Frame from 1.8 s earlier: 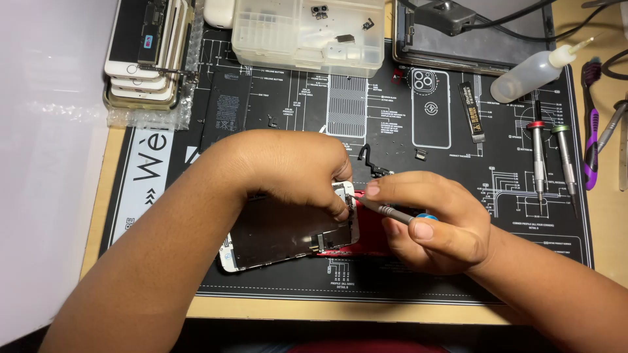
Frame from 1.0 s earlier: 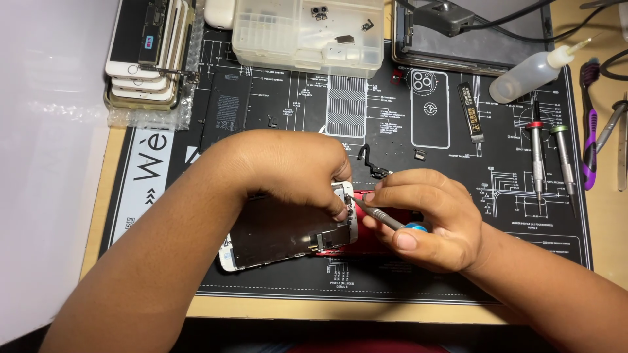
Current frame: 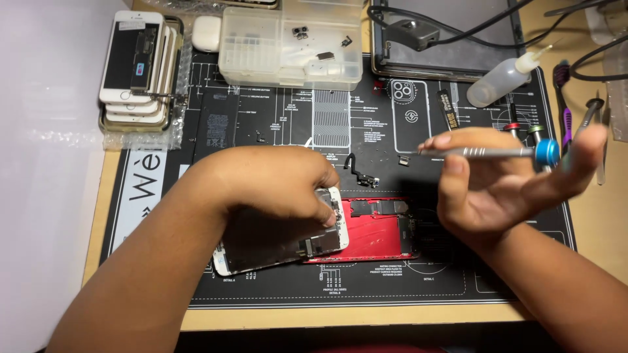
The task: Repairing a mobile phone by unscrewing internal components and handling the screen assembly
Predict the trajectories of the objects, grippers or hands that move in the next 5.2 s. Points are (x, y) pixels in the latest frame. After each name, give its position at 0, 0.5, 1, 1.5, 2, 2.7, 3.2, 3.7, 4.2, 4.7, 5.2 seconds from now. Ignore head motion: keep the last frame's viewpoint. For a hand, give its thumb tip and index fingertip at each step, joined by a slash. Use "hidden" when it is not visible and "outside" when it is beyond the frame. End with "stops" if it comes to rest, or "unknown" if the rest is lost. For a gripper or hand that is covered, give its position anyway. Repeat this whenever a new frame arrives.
white phone screen assembly: (281, 235) (267, 172) (233, 133) (206, 82) (219, 80) (375, 170) (389, 218) (385, 217) (240, 57) (240, 47) (383, 151)
blue-capped screwdriver: (491, 152) (473, 100) (442, 125) (435, 132) (433, 132) (473, 117) stops
left hand: (328, 222)/(302, 207) (305, 127)/(320, 133) (247, 58)/(255, 71) outside/(175, 4) outside (348, 116)/(356, 95) (342, 212)/(360, 159) (366, 258)/(361, 190) (264, 94)/(226, 90) (277, 87)/(201, 50) (413, 197)/(343, 145)
right hand: (460, 148)/(589, 144) (454, 116)/(459, 98) (444, 147)/(445, 126) (442, 151)/(437, 129) (438, 151)/(439, 133) (398, 161)/(379, 146) (392, 192)/(376, 196) (390, 184)/(373, 196) (440, 111)/(398, 134) (424, 128)/(402, 129) (411, 150)/(392, 138)

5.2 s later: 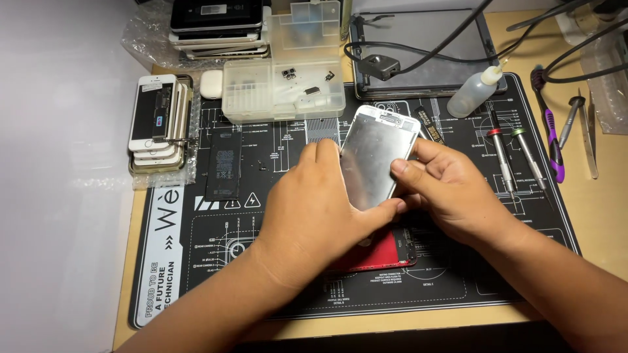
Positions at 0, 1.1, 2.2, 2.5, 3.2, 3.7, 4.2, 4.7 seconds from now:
white phone screen assembly: (371, 169) (429, 166) (385, 195) (389, 204) (399, 203) (404, 201) stops
black flex cable: hidden (358, 196) (381, 148) (389, 153) (403, 161) stops
left hand: (401, 208)/(336, 166) (356, 196)/(349, 192) (369, 149)/(369, 151) (377, 156)/(377, 158) (390, 163)/(390, 163) (392, 161)/(394, 162) (393, 163)/(392, 162) (395, 165)/(382, 155)
right hand: (394, 165)/(379, 156) (447, 134)/(449, 148) (404, 175)/(390, 158) (400, 172)/(389, 161) (413, 170)/(407, 172) (417, 168)/(413, 173) stops

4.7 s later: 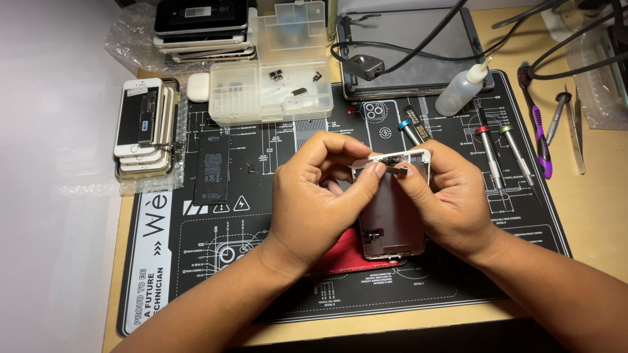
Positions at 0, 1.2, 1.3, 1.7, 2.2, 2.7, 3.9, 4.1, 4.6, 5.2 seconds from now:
white phone screen assembly: (391, 206) (396, 217) (395, 218) (402, 218) (407, 221) (404, 217) (400, 215) (406, 216) (411, 228) (409, 226)
black flex cable: (392, 166) (385, 177) (385, 177) (390, 176) (394, 179) (392, 176) (392, 178) (388, 180) (379, 194) (376, 190)
left hand: (380, 168)/(366, 157) (382, 170)/(379, 166) (381, 170)/(379, 166) (381, 175)/(386, 168) (386, 181)/(392, 171) (384, 178)/(390, 166) (384, 178)/(392, 166) (370, 170)/(387, 159) (371, 184)/(376, 183) (365, 182)/(375, 176)
right hand: (401, 168)/(401, 175) (395, 168)/(402, 183) (394, 170)/(400, 182) (398, 173)/(404, 184) (399, 176)/(410, 187) (399, 176)/(403, 182) (399, 167)/(407, 181) (397, 164)/(401, 179) (384, 183)/(391, 195) (382, 177)/(384, 192)

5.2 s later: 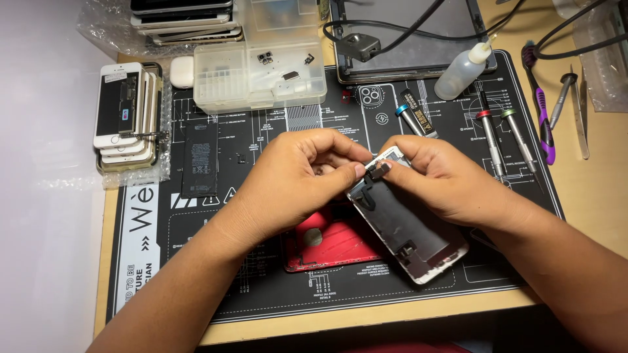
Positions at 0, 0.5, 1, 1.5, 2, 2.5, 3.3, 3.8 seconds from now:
white phone screen assembly: (407, 216) (453, 170) (438, 183) (429, 195) (417, 198) (407, 208) (401, 211) (397, 211)
black flex cable: (372, 178) (428, 122) (407, 143) (396, 162) (386, 168) (374, 175) (374, 172) (372, 167)
small earpiece speaker: hidden (378, 161) (365, 149) (351, 136) (359, 139) (373, 154) (377, 160) (372, 160)
left hand: (360, 170)/(371, 163) (333, 151)/(330, 142) (373, 159)/(365, 167) (350, 148)/(342, 143) (358, 151)/(359, 134) (366, 156)/(371, 148) (369, 162)/(375, 155) (375, 172)/(376, 153)
right hand: (379, 164)/(381, 180) (438, 109)/(434, 118) (416, 124)/(417, 136) (406, 143)/(403, 153) (395, 149)/(391, 161) (385, 163)/(380, 177) (385, 157)/(382, 173) (384, 155)/(384, 174)

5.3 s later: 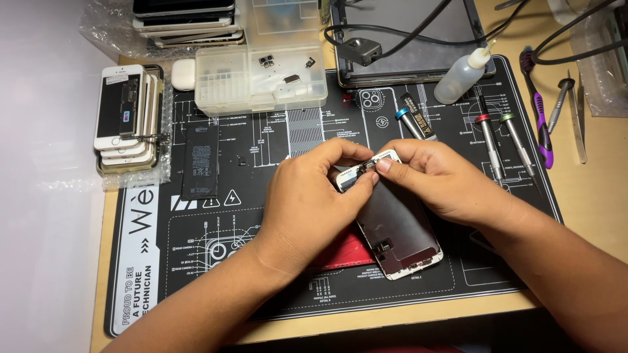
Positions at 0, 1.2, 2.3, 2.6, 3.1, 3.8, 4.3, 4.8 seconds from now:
white phone screen assembly: (390, 215) (393, 217) (365, 221) (331, 218) (281, 223) (281, 214) (281, 211) (277, 225)
black flex cable: (366, 172) (361, 193) (371, 167) (343, 159) (305, 164) (302, 157) (301, 153) (305, 176)
red-capped screwdriver: (493, 150) (493, 150) (493, 150) (487, 138) (483, 129) (400, 121) (397, 123) (390, 126)
left hand: (371, 175)/(372, 161) (379, 168)/(380, 162) (362, 167)/(367, 173) (337, 159)/(338, 165) (300, 161)/(299, 170) (298, 156)/(299, 162) (295, 152)/(296, 159) (303, 174)/(302, 180)
right hand: (379, 163)/(379, 181) (382, 163)/(379, 179) (398, 150)/(387, 161) (476, 117)/(502, 137) (488, 145)/(506, 154) (397, 131)/(404, 92) (392, 128)/(428, 82) (385, 131)/(416, 85)

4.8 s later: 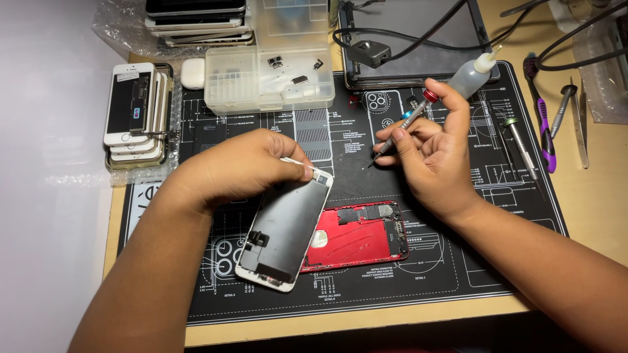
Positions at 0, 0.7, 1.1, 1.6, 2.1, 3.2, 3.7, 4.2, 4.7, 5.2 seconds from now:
white phone screen assembly: (285, 225) (274, 239) (276, 239) (286, 241) (284, 247) stops
red-capped screwdriver: (403, 127) (406, 125) (405, 125) (387, 198) (358, 193) (356, 196) (346, 206) stops
left hand: (311, 175)/(310, 180) (312, 196)/(311, 203) (316, 194)/(313, 202) (326, 195)/(324, 201) (325, 197)/(326, 201) (324, 197)/(323, 203) stops
right hand: (393, 134)/(425, 89) (401, 129)/(430, 85) (402, 128)/(430, 84) (374, 202)/(383, 190) (361, 202)/(394, 178) (358, 203)/(389, 174) (338, 211)/(363, 189) (336, 211)/(361, 189) (335, 213)/(355, 194) (341, 208)/(354, 193)

